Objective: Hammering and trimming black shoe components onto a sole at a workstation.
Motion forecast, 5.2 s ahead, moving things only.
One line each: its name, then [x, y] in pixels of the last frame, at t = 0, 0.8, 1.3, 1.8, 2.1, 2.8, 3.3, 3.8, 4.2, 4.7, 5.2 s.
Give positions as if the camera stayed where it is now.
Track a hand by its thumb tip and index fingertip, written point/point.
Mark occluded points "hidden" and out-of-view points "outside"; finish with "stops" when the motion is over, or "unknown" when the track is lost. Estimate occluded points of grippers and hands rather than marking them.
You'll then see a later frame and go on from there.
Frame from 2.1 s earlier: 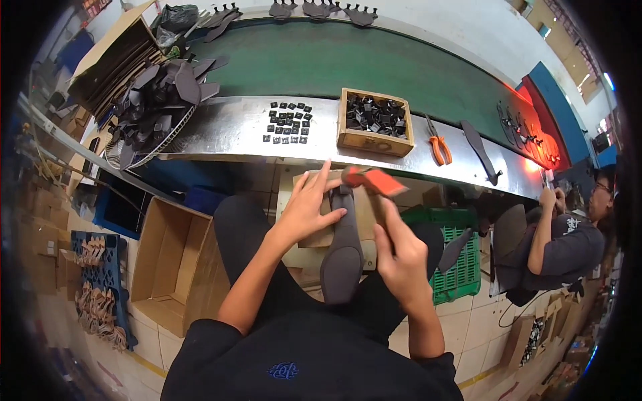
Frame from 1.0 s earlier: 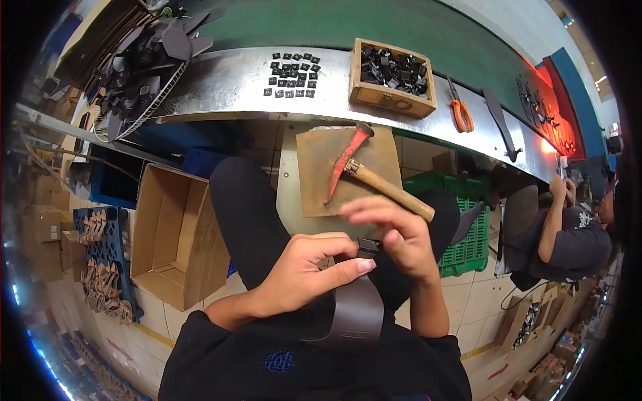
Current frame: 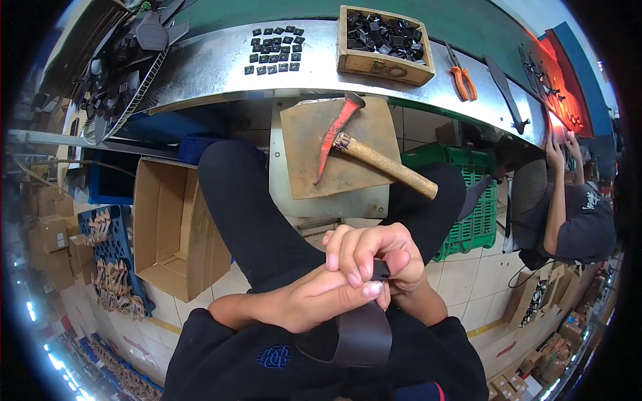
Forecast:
red-headed hammer with wooden handle: [361, 151] [361, 151] [361, 151] [361, 151] [361, 151] [361, 151] [361, 151] [364, 150] [443, 167] [437, 191] [436, 190]
black heeled shoe sole: [362, 326] [364, 314] [379, 270] [103, 62] [115, 43] hidden hidden hidden hidden hidden hidden
black heeled shoe sole: [505, 92] [505, 92] [505, 92] [505, 92] [505, 92] [505, 92] [525, 79] [313, 196] [329, 185] [334, 171] [334, 171]
left hand: [374, 287]/[382, 308] [380, 270]/[383, 300] [370, 245]/[400, 249] [91, 54]/[95, 43] [114, 40]/[111, 44] [93, 60]/[91, 51] [259, 76]/[292, 14] [350, 238]/[326, 120] [354, 109]/[340, 79] [413, 51]/[413, 42] [414, 44]/[412, 37]
right hand: [415, 256]/[363, 279] [403, 263]/[360, 251] [433, 219]/[400, 201] [486, 179]/[473, 166] [470, 186]/[458, 177] [491, 158]/[488, 151] [534, 92]/[539, 80] [385, 163]/[407, 124] [428, 187]/[434, 202] [436, 193]/[427, 209] [431, 193]/[423, 207]

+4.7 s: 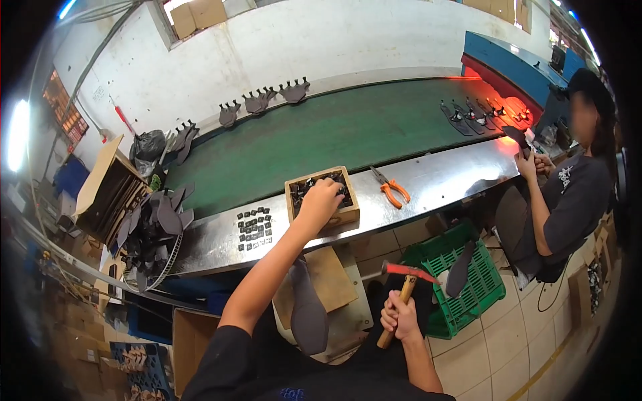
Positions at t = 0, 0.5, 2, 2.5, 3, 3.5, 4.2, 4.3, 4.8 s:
red-headed hammer with wooden handle: [405, 289] [405, 288] [358, 267] [326, 236] [318, 252] [316, 252] [305, 265] [311, 255] [309, 281]
black heeled shoe sole: [306, 306] [306, 306] [306, 306] [315, 315] [318, 319] stops
small black heel tip: hidden hidden [317, 288] [301, 258] [304, 268] [304, 268] [303, 273] stops
left hand: [341, 196]/[340, 188] [340, 189]/[339, 184] [294, 283]/[281, 258] [309, 274]/[303, 265] [311, 281]/[303, 270] stops
right hand: [397, 293]/[396, 307] [392, 294]/[391, 307] [321, 298]/[323, 286] [307, 262]/[310, 257] [309, 272]/[307, 260] [312, 272]/[310, 262] [311, 278]/[308, 269] [312, 277]/[310, 265] [317, 307]/[312, 280]

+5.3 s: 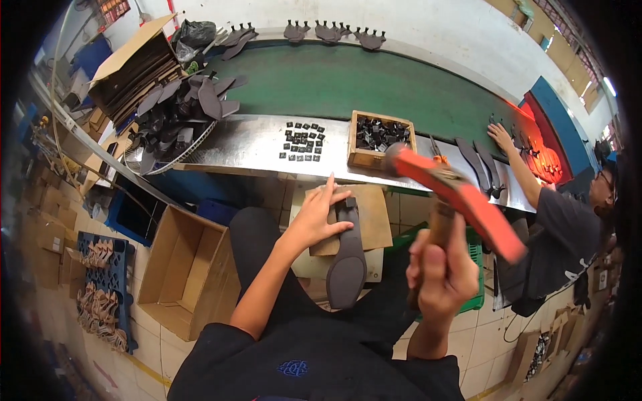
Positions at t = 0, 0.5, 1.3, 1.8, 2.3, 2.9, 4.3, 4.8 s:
red-headed hammer with wooden handle: [443, 213] [378, 212] [367, 233] stops
black heeled shoe sole: [347, 257] [350, 254] [353, 321] [352, 334] [374, 320] [381, 339] hidden hidden
small black heel tip: [350, 203] [350, 201] [364, 277] [372, 289] [374, 273] [387, 291] hidden hidden
left hand: [353, 229]/[334, 172] [352, 227]/[344, 185] [361, 289]/[369, 305] [367, 299]/[377, 323] [374, 282]/[377, 295] [387, 301]/[398, 316] [178, 76]/[170, 84] [226, 115]/[224, 104]
right hand: [417, 243]/[429, 205] [383, 233]/[387, 204] [381, 276]/[352, 271] [384, 290]/[359, 285] [379, 273]/[371, 261] [399, 292]/[370, 278] [450, 244]/[443, 237] [488, 183]/[496, 183]

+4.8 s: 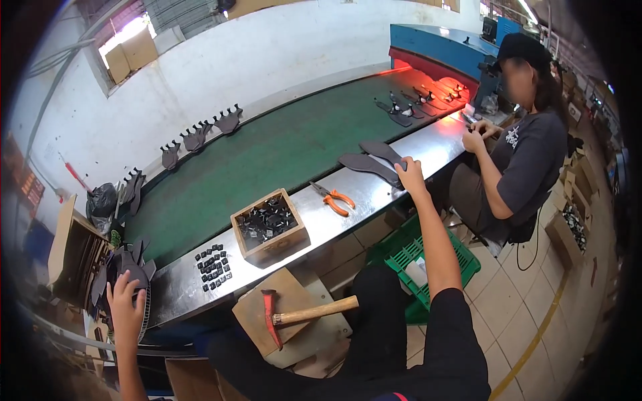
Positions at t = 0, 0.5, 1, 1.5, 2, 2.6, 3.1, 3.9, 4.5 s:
red-headed hammer with wooden handle: [295, 317] [295, 317] [295, 317] [295, 317] [295, 317] [292, 314] [399, 299] [386, 279] [328, 290]
black heeled shoe sole: [369, 166] [369, 166] [369, 166] [373, 164] [342, 162] [227, 366] [287, 333] [279, 326] [279, 326]
black heeled shoe sole: [384, 153] [379, 143] [157, 258] [113, 276] hidden hidden hidden hidden hidden
left hand: [139, 293]/[134, 285] [161, 309]/[148, 286] [142, 270]/[133, 255] [107, 264]/[106, 270] [136, 279]/[116, 254] [243, 375]/[203, 346] [257, 283]/[236, 268] [277, 215]/[276, 214] [270, 327]/[274, 320]
right hand: [394, 168]/[403, 160] [376, 137]/[378, 135] [342, 179]/[336, 155] [404, 186]/[405, 173] [345, 170]/[347, 177] [306, 322]/[305, 291] [371, 303]/[378, 315] [373, 288]/[375, 301] [300, 321]/[292, 308]

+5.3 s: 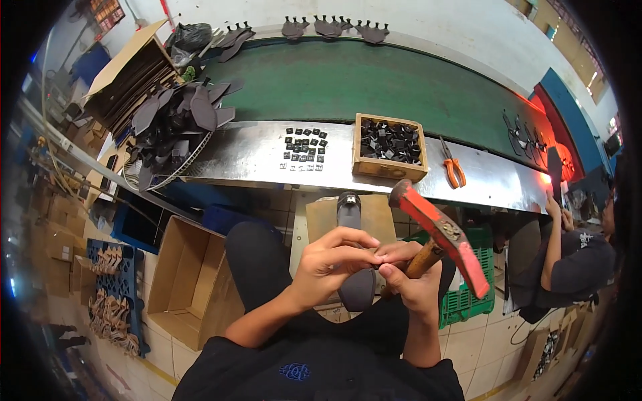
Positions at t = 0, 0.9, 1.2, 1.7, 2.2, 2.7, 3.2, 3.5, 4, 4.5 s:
red-headed hammer with wooden handle: [431, 251] [377, 191] [374, 193] [371, 191] [357, 216] [380, 213] [378, 224] [427, 250] [387, 234] [361, 241]
black heeled shoe sole: [353, 253] [356, 265] [357, 267] [359, 268] [359, 271] [358, 268] [357, 268] [359, 266] [359, 268] [354, 356]
small black heel tip: [377, 264] [349, 205] [347, 208] [346, 207] [346, 211] [346, 214] [346, 213] [346, 213] [346, 214] [364, 310]
left hand: [366, 265]/[377, 258] [348, 220]/[343, 207] [348, 223]/[341, 210] [348, 222]/[340, 212] [345, 221]/[343, 206] [343, 223]/[344, 207] [347, 227]/[343, 201] [350, 237]/[323, 180] [345, 228]/[343, 198] [361, 328]/[351, 328]
right hand: [380, 272]/[385, 256] [358, 212]/[357, 203] [356, 215]/[356, 204] [356, 213]/[355, 201] [367, 221]/[355, 208] [379, 247]/[382, 220] [378, 254]/[385, 221] [403, 268]/[416, 235] [390, 257]/[393, 229] [381, 263]/[369, 242]

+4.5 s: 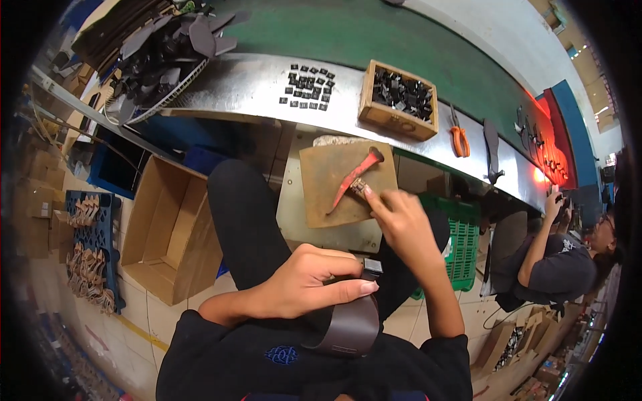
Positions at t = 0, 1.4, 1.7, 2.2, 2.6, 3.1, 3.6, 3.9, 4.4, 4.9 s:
black heeled shoe sole: [350, 320] [348, 354] [352, 349] [353, 331] [344, 290] [136, 2] [115, 61] hidden hidden hidden
small black heel tip: [372, 267] [390, 313] [387, 305] [375, 283] [362, 237] hidden hidden hidden hidden hidden
left hand: [370, 288]/[354, 287] [371, 339]/[365, 333] [373, 327]/[361, 327] [367, 305]/[359, 305] [350, 252]/[355, 255] [104, 18]/[107, 35] [135, 55]/[118, 62] [243, 213]/[248, 212] [267, 233]/[276, 231] [258, 244]/[267, 241]
right hand: [382, 218]/[373, 193] [391, 331]/[380, 301] [396, 315]/[377, 284] [388, 284]/[367, 269] [397, 263]/[381, 242] [458, 239]/[443, 227] [463, 217]/[447, 214] [490, 234]/[479, 218] [465, 239]/[465, 230] [468, 247]/[466, 239]

